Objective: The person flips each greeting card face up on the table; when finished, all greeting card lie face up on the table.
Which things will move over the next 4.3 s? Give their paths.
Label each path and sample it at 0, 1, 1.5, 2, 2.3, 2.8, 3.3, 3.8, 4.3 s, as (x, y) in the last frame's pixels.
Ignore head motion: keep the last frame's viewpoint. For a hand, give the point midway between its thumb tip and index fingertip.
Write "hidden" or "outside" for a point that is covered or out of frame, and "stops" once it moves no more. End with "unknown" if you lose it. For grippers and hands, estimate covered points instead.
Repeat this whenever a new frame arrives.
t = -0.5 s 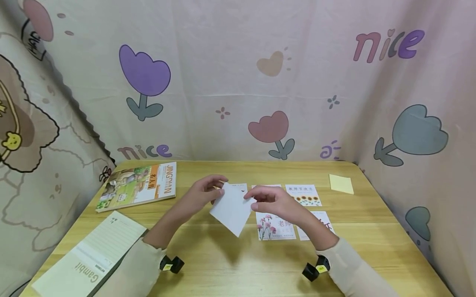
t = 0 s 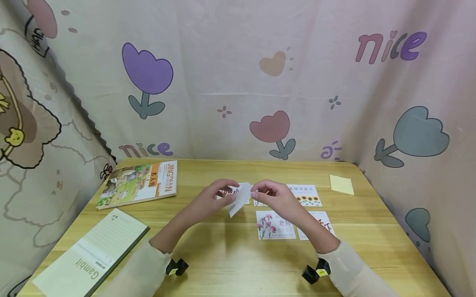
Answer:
greeting card with plum blossoms: (240, 199) (246, 198) (240, 188) (245, 178) (247, 174) (239, 178) (246, 211) (239, 220) (232, 223)
left hand: (233, 193) (227, 189) (217, 180) (221, 179) (226, 181) (219, 179) (234, 198) (221, 206) (213, 212)
right hand: (248, 195) (252, 185) (255, 185) (260, 182) (261, 180) (250, 187) (249, 188) (244, 204) (241, 211)

